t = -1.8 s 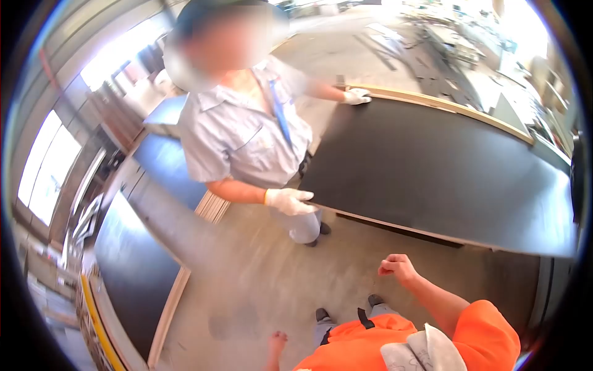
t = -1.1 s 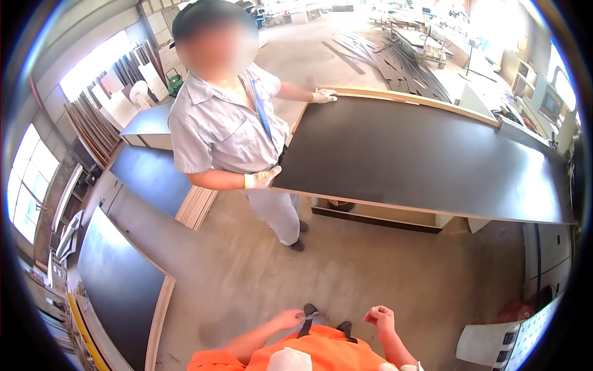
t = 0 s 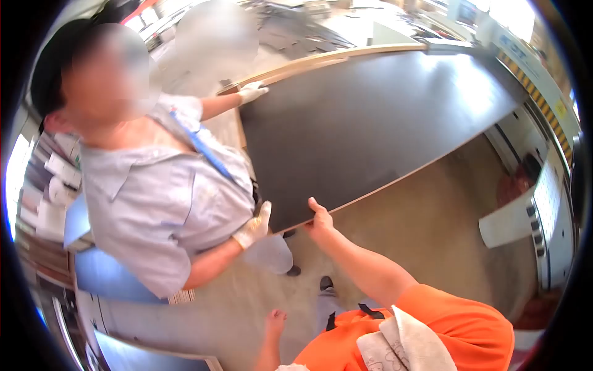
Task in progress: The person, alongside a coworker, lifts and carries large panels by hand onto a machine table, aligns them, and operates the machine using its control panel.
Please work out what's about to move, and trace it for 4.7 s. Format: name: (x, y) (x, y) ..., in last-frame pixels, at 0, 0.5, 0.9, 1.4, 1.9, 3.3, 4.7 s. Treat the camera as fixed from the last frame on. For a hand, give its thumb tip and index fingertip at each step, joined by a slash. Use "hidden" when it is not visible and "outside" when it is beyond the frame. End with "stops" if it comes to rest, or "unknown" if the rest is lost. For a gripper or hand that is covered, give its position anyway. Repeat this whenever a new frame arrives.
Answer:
long black laminated panel: (389, 121) (461, 202) (514, 312) hidden hidden hidden hidden
left hand: (283, 312)/(284, 313) (316, 345)/(326, 329) outside outside unknown
right hand: (310, 199)/(306, 205) (387, 309)/(380, 310) outside unknown

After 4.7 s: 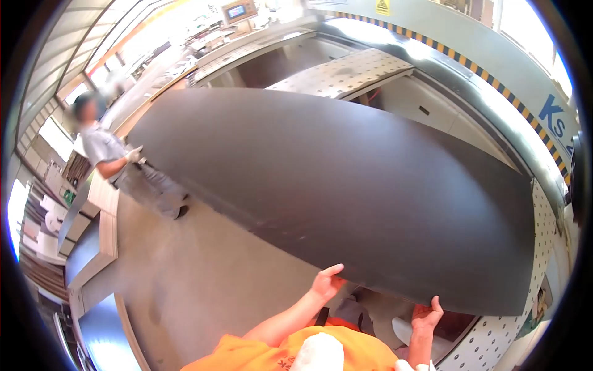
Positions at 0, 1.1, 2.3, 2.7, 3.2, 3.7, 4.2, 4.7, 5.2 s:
long black laminated panel: (315, 176) (364, 110) (286, 61) (262, 73) (218, 91) stops
left hand: (339, 265)/(346, 260) (322, 165)/(324, 162) (301, 82)/(304, 86) (290, 86)/(287, 86) (291, 83)/(289, 82) (236, 160)/(233, 163) (181, 166)/(181, 167) (168, 123)/(169, 123) (209, 74)/(209, 72)
right hand: (437, 294)/(433, 292) (453, 160)/(447, 162) (380, 66)/(383, 70) (361, 50)/(364, 52) (321, 52)/(321, 52) (242, 100)/(241, 95) (236, 100)/(240, 100) (236, 98)/(240, 99) (241, 94)/(241, 94)

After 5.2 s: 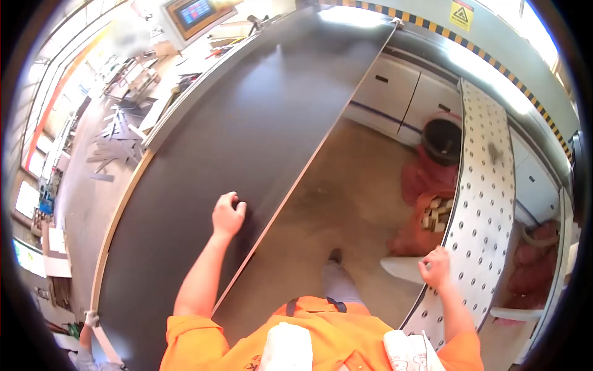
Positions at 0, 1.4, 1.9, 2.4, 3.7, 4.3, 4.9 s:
long black laminated panel: (227, 162) hidden (255, 93) (265, 77) (247, 98) (254, 124) (230, 153)

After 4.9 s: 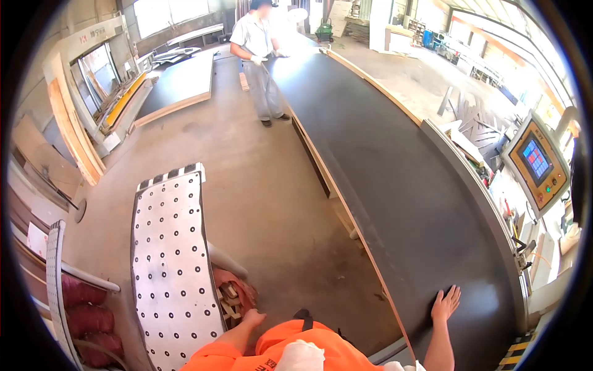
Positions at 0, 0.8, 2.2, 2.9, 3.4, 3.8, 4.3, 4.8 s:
long black laminated panel: (385, 162) hidden (429, 220) (426, 224) (394, 179) (393, 181) (460, 265) (441, 255)
left hand: (267, 314)/(259, 311) (285, 312)/(278, 308) (304, 304)/(301, 304) (308, 313)/(303, 314) (323, 307)/(317, 304) (379, 306)/(374, 301) (408, 321)/(407, 322) (396, 329)/(392, 327)

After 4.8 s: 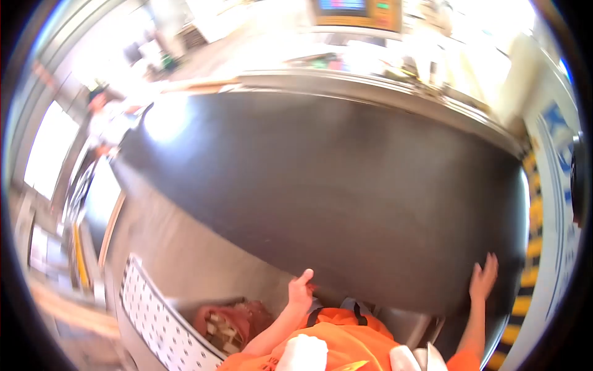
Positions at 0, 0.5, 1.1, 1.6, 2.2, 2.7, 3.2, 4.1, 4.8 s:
long black laminated panel: (292, 176) (243, 175) (200, 170) (155, 158) (109, 171) (105, 174) (101, 166) (109, 144) (127, 140)
left hand: (308, 271)/(309, 269) (231, 242)/(237, 240) (294, 275)/(302, 272) (194, 221)/(200, 225) (133, 227)/(137, 229) (114, 228)/(117, 231) (106, 214)/(111, 219) (106, 175)/(109, 180) (119, 165)/(121, 168)
right hand: (481, 267)/(492, 255) (491, 269)/(493, 271) (358, 244)/(362, 249) (280, 126)/(280, 131) (183, 154)/(183, 157) (147, 182)/(149, 188) (126, 171)/(128, 174) (125, 146)/(126, 148) (136, 141)/(137, 143)

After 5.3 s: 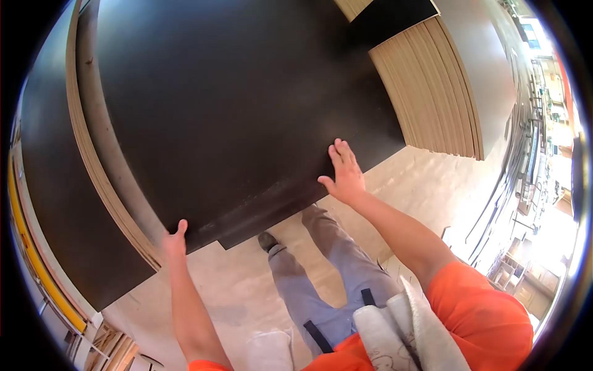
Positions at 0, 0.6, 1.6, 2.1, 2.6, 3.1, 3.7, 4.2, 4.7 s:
long black laminated panel: (218, 60) (253, 49) outside outside outside hidden hidden hidden hidden
wide black laminated panel: (54, 158) (54, 158) (54, 158) (54, 158) (54, 158) (54, 158) (81, 287) (61, 308) hidden
left hand: (184, 221)/(170, 227) (224, 218)/(210, 226) (248, 359)/(244, 358) outside outside (103, 338)/(104, 338) (88, 312)/(90, 310) (107, 347)/(108, 346) unknown
right hand: (327, 176)/(336, 148) (364, 176)/(376, 146) (293, 318)/(299, 300) (191, 327)/(191, 319) (122, 338)/(124, 333) (121, 325)/(126, 324) (115, 315)/(116, 313) outside unknown

